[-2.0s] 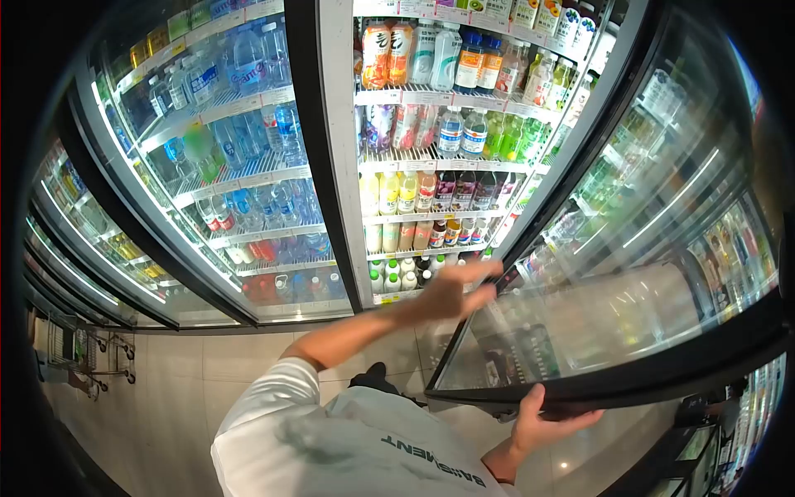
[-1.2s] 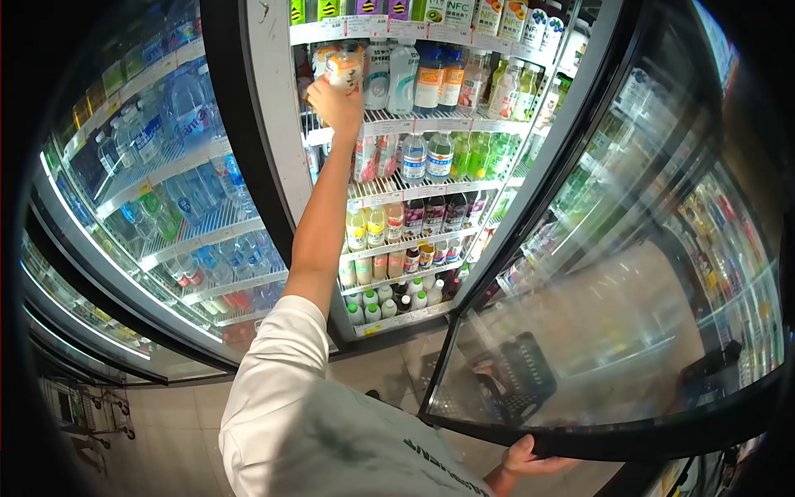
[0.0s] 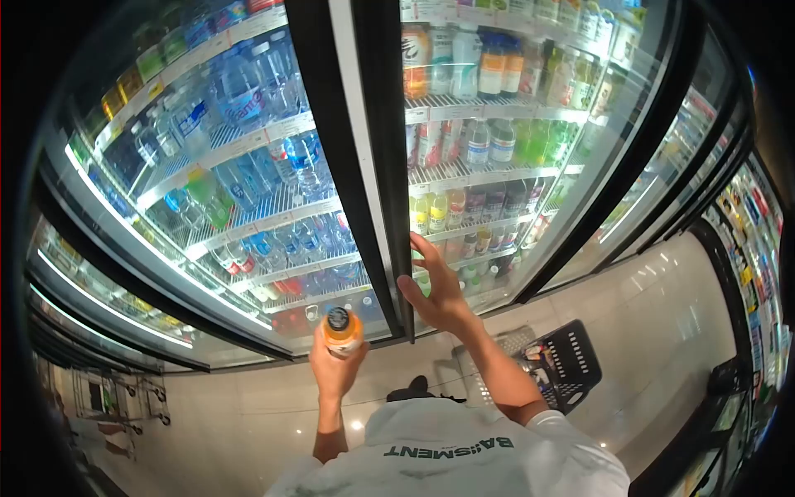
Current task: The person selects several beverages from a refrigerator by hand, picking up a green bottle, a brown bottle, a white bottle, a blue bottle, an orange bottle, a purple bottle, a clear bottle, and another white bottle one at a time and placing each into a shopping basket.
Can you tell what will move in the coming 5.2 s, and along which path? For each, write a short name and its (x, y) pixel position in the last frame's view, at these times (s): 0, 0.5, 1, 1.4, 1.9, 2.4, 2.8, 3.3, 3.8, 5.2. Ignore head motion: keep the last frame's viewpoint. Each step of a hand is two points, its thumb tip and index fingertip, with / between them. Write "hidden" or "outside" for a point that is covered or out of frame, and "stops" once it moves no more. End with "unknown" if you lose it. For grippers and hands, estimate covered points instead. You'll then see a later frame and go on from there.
glass refrigerator door with black frame: (497, 162) (482, 187) (503, 193) (498, 193) (490, 196) (505, 219) (538, 229) (629, 240) (666, 272) (610, 225)
orange drink bottle with black cap: (342, 333) (461, 347) (576, 368) (546, 358) hidden hidden hidden hidden hidden hidden
purple drink bottle with black cap: (403, 145) (403, 145) (403, 145) (403, 145) (403, 145) (403, 145) (403, 145) (403, 145) (403, 145) (384, 312)
left hand: (366, 343)/(338, 319) (448, 357)/(446, 321) (415, 193)/(377, 187) (387, 202)/(373, 183) (390, 203)/(364, 188) (425, 252)/(392, 230) (450, 344)/(451, 326) (524, 405)/(523, 392) (484, 210)/(460, 190) (397, 318)/(370, 277)
right hand: (405, 279)/(417, 241) (481, 330)/(483, 337) (587, 370)/(583, 381) (551, 395)/(549, 396) (570, 384)/(570, 383) (576, 369)/(574, 368) (567, 372)/(565, 363) (584, 428)/(617, 391) (620, 410)/(667, 416) (503, 378)/(548, 347)

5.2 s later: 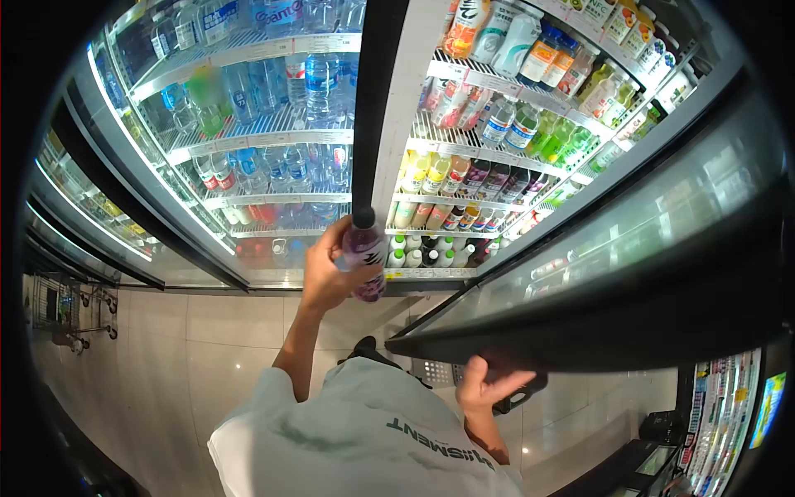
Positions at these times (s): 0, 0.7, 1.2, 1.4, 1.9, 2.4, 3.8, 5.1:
glass refrigerator door with black frame: (609, 242) (495, 185) (463, 173) (463, 173) (463, 173) (463, 173) (488, 162) (643, 292)
dark plastic shopping basket: (512, 388) (512, 388) (512, 388) (512, 388) (512, 388) (517, 363) (505, 375) (510, 365)
purple drink bottle with black cap: (364, 258) (339, 274) (498, 330) (546, 347) (488, 384) hidden hidden hidden
left hand: (378, 268)/(360, 217) (348, 291)/(338, 242) (419, 293)/(421, 259) (398, 282)/(392, 258) (414, 310)/(399, 287) (422, 206)/(391, 169) (403, 182)/(387, 157) (517, 94)/(503, 69)
right hand: (477, 360)/(529, 340) (368, 275)/(381, 246) (515, 327)/(521, 330) (550, 350)/(557, 358) (495, 392)/(493, 396) (520, 369)/(517, 371) (492, 394)/(512, 382) (532, 404)/(596, 411)

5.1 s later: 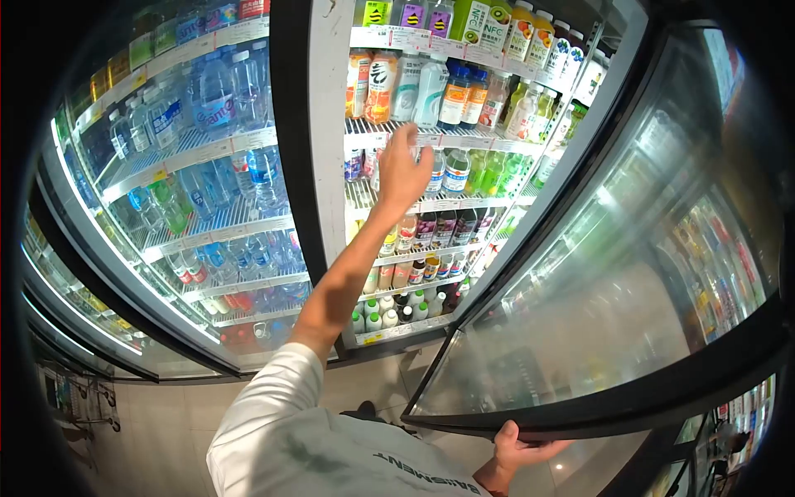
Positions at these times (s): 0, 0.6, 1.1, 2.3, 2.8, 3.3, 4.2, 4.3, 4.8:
glass refrigerator door with black frame: (609, 286) (607, 282) (563, 232) (440, 227) stops
dark plastic shopping basket: (497, 383) (497, 383) (497, 383) (497, 383) (497, 383) (510, 394) (483, 412) (473, 422) (465, 441)
white and teal drink bottle: (430, 91) (432, 82) (344, 212) (480, 361) (504, 412) (494, 415) hidden hidden hidden
left hand: (429, 148)/(412, 128) (449, 81)/(425, 58) (362, 220)/(313, 181) (453, 366)/(450, 326) (338, 471)/(335, 473) (361, 476)/(355, 474) (318, 488)/(320, 488) (306, 484)/(308, 483) outside
right hand: (507, 425)/(579, 414) (484, 411)/(560, 398) (426, 374)/(487, 358) (493, 356)/(506, 353) (510, 404)/(518, 407) (493, 420)/(495, 423) (463, 441)/(471, 440) (443, 461)/(451, 463) (447, 474)/(456, 473)

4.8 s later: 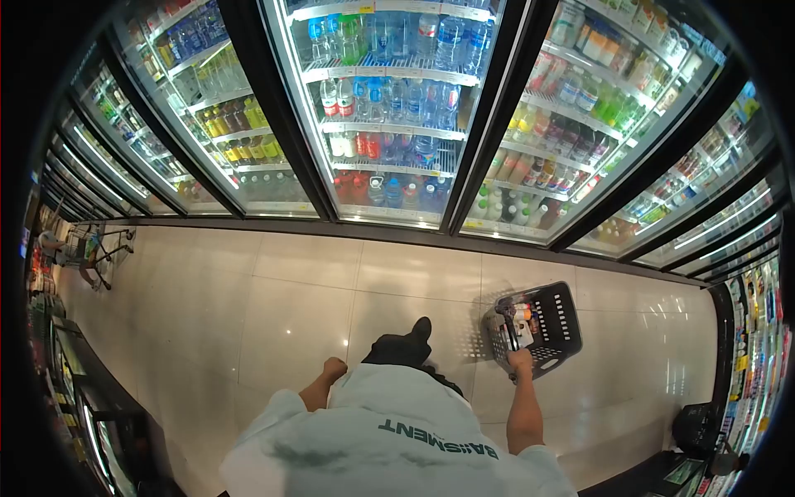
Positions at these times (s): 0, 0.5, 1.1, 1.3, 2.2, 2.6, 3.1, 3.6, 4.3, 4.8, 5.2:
glass refrigerator door with black frame: (385, 81) (385, 81) (376, 74) (382, 74) (370, 120) (394, 119) (452, 116) (497, 143) (459, 129) (452, 104) (409, 64)
dark plastic shopping basket: (533, 329) (514, 334) (478, 338) (470, 342) (467, 347) (443, 357) (431, 356) stops
green bottle with green cap: (350, 37) (350, 37) (350, 37) (350, 37) (350, 37) (350, 37) (350, 37) (350, 37) (350, 37) (252, 124) (236, 168)
left hand: (343, 366)/(343, 368) (314, 259)/(311, 257) (276, 67)/(265, 57) (276, 71)/(268, 60) (263, 160)/(231, 133) (281, 197)/(241, 164) (279, 236)/(252, 185) (307, 114)/(312, 102) (359, 39)/(346, 30) (258, 128)/(250, 112) (241, 173)/(234, 157)
right hand: (509, 352)/(515, 356) (477, 355)/(480, 359) (428, 345)/(435, 353) (424, 350)/(428, 359) (431, 349)/(440, 355) (389, 381)/(398, 390) (370, 357)/(389, 356) (266, 203)/(289, 219) (244, 171)/(258, 189) (240, 157)/(267, 141) (257, 122)/(269, 100)

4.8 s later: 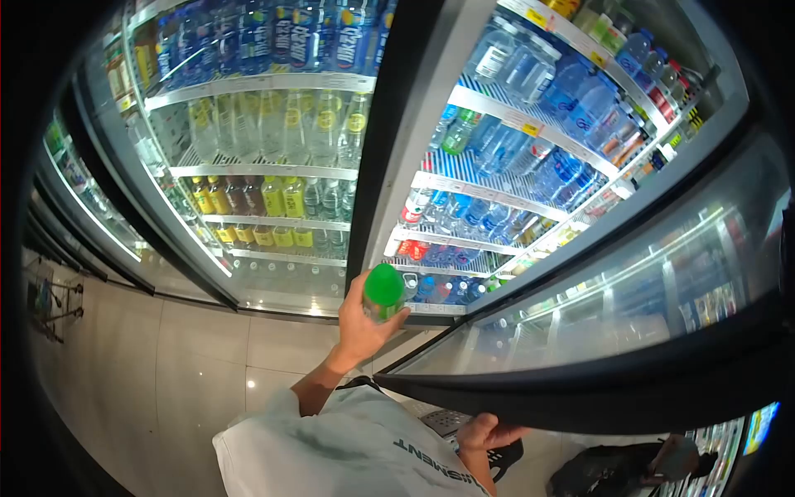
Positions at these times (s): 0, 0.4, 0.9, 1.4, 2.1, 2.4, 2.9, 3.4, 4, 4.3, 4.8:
glass refrigerator door with black frame: (609, 304) (529, 201) (484, 195) (484, 195) (484, 195) (484, 195) (494, 191) (520, 211) (646, 318) (644, 333) (648, 335)
green bottle with green cap: (383, 293) (321, 334) (386, 375) (493, 417) (450, 455) (451, 447) hidden hidden hidden hidden hidden
left hand: (407, 311)/(381, 273) (338, 346)/(315, 318) (396, 386)/(399, 358) (466, 414)/(481, 384) (425, 421)/(429, 400) (423, 344)/(416, 313) (422, 196)/(398, 164) (443, 278)/(414, 241) (449, 324)/(451, 323) (562, 225)/(560, 208) (556, 92)/(535, 52)
right hand: (486, 418)/(531, 400) (399, 296)/(424, 264) (404, 387)/(415, 371) (507, 423)/(508, 422) (455, 454)/(456, 455) (460, 443)/(457, 445) (498, 440)/(495, 443) (526, 395)/(523, 387) (540, 482)/(596, 441) (531, 463)/(592, 461) (548, 480)/(592, 470)

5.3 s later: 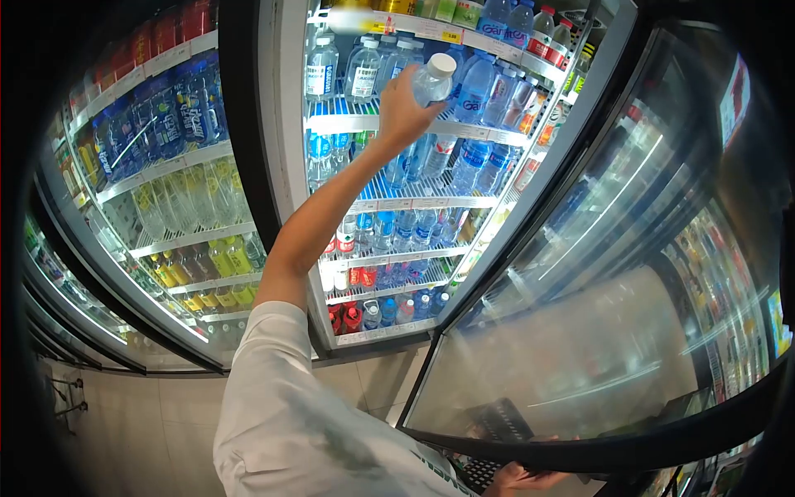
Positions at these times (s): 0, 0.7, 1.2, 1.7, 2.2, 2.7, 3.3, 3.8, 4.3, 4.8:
glass refrigerator door with black frame: (602, 286) (473, 179) (416, 225) stops
dark plastic shopping basket: (491, 447) (491, 447) (491, 447) (491, 447) (491, 447) (500, 453) (466, 478) (431, 489) (402, 472) (364, 481)
clear water bottle with white cap: (430, 83) (287, 399) (308, 399) (457, 408) (470, 471) hidden hidden hidden hidden hidden
left hand: (436, 105)/(410, 68) (301, 408)/(280, 388) (320, 416)/(300, 389) (431, 416)/(437, 385) (309, 490)/(306, 491) (320, 489)/(314, 484) outside outside (254, 492)/(257, 493) (216, 418)/(219, 418)
right hand: (519, 464)/(572, 442) (353, 361)/(366, 341) (316, 356)/(326, 349) (469, 414)/(479, 409) (476, 462)/(479, 464) (468, 466)/(467, 471) (464, 487)/(474, 491) (432, 492)/(437, 493) (394, 482)/(404, 486) (360, 489)/(372, 496)

